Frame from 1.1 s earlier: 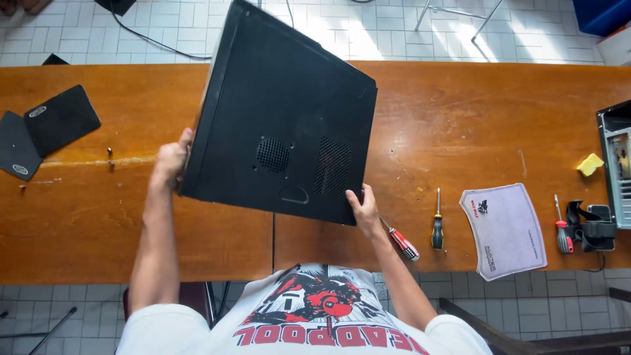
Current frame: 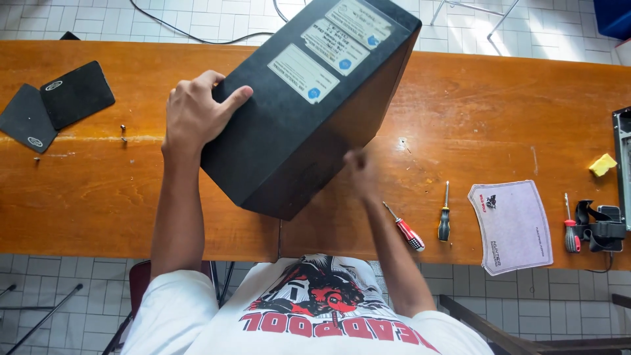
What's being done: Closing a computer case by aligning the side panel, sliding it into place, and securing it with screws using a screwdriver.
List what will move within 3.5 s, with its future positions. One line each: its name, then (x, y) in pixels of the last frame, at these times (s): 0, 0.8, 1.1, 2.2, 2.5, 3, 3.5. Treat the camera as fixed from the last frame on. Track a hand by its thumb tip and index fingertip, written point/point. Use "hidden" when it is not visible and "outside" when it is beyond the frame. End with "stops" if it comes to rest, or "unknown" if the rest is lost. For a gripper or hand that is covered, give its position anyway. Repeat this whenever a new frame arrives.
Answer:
black computer tower case: (311, 108) (294, 109) (293, 112) (288, 112) stops
left hand: (250, 88)/(221, 80) (144, 34)/(148, 19) (189, 151)/(160, 127) (158, 56)/(170, 45) (157, 54)/(172, 42) stops
right hand: (349, 154)/(348, 156) (415, 122)/(413, 111) (424, 48)/(415, 31) (403, 104)/(409, 91) (406, 108)/(410, 97) (411, 111)/(410, 97) (413, 117)/(410, 104)

